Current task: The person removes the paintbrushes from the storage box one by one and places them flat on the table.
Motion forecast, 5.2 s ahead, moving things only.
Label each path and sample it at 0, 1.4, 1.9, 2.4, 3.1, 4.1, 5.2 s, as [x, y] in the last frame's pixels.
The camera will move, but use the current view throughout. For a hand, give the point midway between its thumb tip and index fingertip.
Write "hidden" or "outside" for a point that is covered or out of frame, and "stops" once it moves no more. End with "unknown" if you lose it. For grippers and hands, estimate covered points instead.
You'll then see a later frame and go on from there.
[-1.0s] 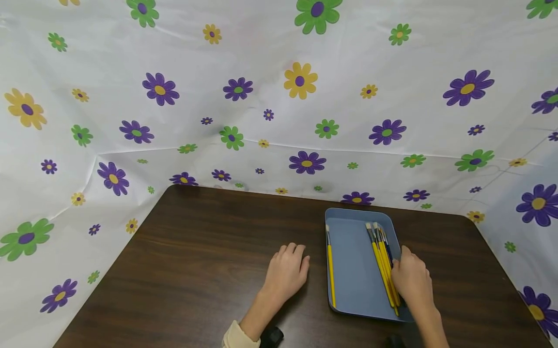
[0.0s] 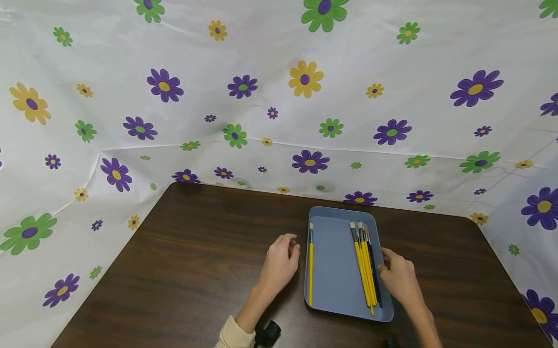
blue storage tray: [347, 262] [329, 264] stops
long yellow paintbrush: [311, 264] [300, 266] [304, 266] [310, 269] [312, 259] [284, 243] [265, 256]
flat yellow paintbrush: [360, 263] [344, 265] stops
thin yellow paintbrush: [365, 273] [349, 275] stops
thick yellow paintbrush: [367, 263] [351, 265] stops
left hand: [301, 244] [311, 251] [312, 256] [314, 268] [316, 258] [290, 240] [269, 254]
right hand: [387, 259] [368, 260] stops

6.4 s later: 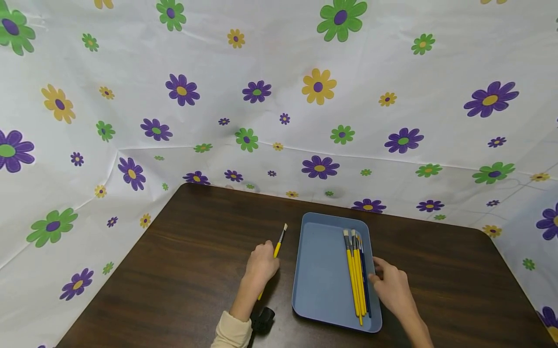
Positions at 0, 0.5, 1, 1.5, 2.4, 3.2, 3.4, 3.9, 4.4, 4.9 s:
left hand: [278, 259] [284, 246] [308, 245] [332, 261] [351, 273] [356, 272] [356, 273] [353, 277] [353, 282] [346, 276]

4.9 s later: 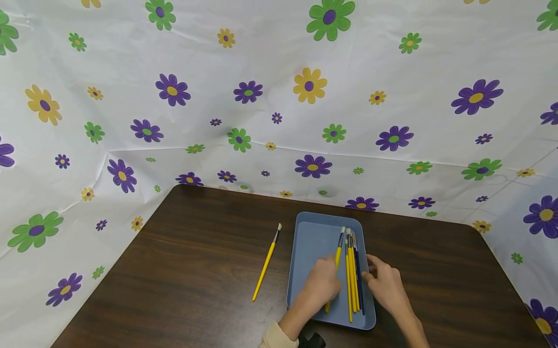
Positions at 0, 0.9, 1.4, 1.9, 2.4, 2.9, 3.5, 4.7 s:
flat yellow paintbrush: [336, 269] [308, 245] [294, 240] [275, 239] [251, 252] [251, 256] stops
left hand: [341, 274] [312, 248] [297, 244] [278, 244] [254, 250] [258, 245] [343, 263] [348, 267]

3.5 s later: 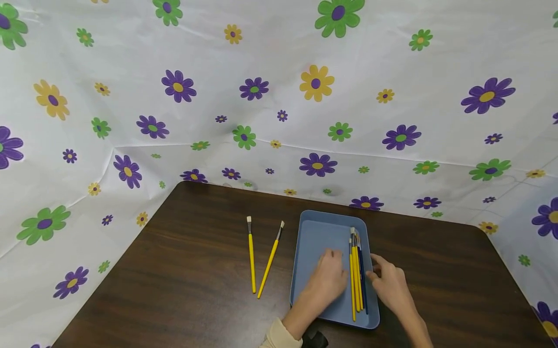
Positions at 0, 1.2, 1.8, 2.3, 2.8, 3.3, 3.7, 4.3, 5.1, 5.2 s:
thin yellow paintbrush: [352, 278] [352, 278] [352, 278] [351, 277] [348, 277] [337, 275] [334, 268] [261, 245] [238, 253] [235, 253]
left hand: [347, 262] [352, 266] [354, 269] [354, 270] [353, 271] [347, 275] [341, 269] [264, 244] [253, 231] [263, 224]

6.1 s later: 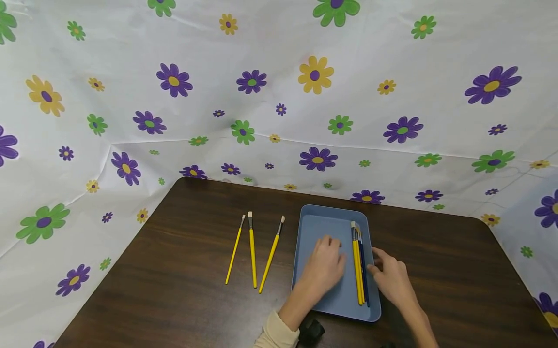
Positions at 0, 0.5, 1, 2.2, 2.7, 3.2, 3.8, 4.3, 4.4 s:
thick yellow paintbrush: [357, 263] [357, 263] [357, 263] [362, 264] [362, 264] [363, 264] [361, 264] [352, 255] [348, 250]
left hand: [346, 251] [361, 268] [362, 267] [369, 270] [371, 268] [369, 270] [368, 270] [357, 262] [353, 257]

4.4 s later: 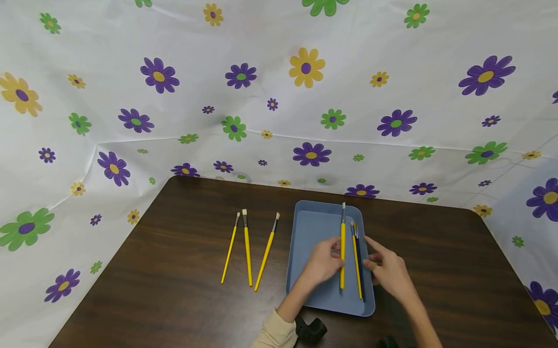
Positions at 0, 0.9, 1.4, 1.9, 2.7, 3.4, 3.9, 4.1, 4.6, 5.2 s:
thick yellow paintbrush: [343, 246] [291, 228] [268, 227] [243, 230] [221, 236] stops
left hand: [348, 253] [294, 234] [270, 235] [244, 235] [223, 242] [219, 245] [226, 228] [238, 220] [286, 226] [339, 253]

